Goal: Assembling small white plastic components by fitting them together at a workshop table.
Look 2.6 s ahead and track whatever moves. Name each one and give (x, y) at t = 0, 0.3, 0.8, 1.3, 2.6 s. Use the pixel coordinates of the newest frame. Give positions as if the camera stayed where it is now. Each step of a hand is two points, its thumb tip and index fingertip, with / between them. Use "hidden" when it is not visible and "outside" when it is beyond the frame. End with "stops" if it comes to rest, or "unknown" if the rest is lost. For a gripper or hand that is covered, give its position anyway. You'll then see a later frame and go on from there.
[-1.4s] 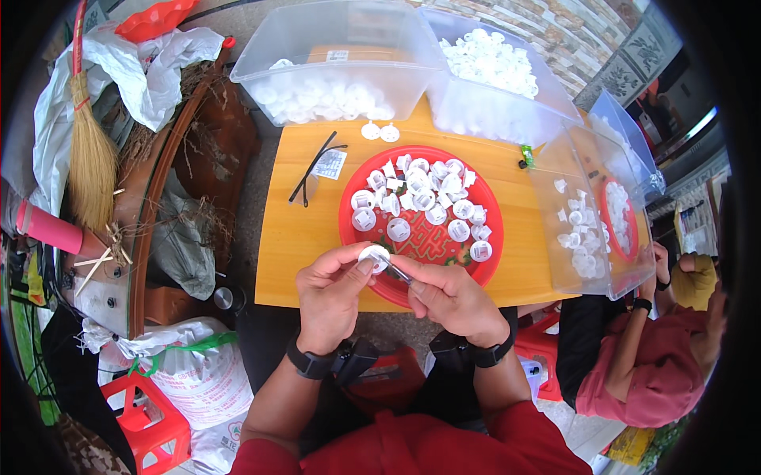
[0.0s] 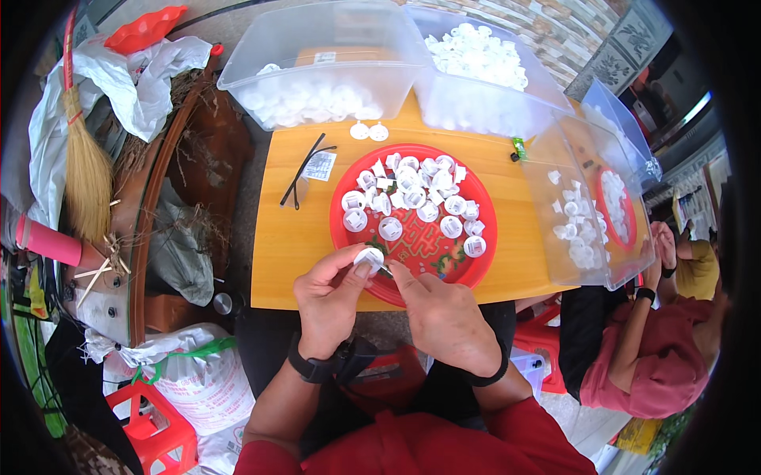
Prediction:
right hand: (416, 306)/(402, 264) (408, 306)/(399, 260) (413, 300)/(405, 261) (420, 303)/(409, 265) (407, 288)/(400, 265)

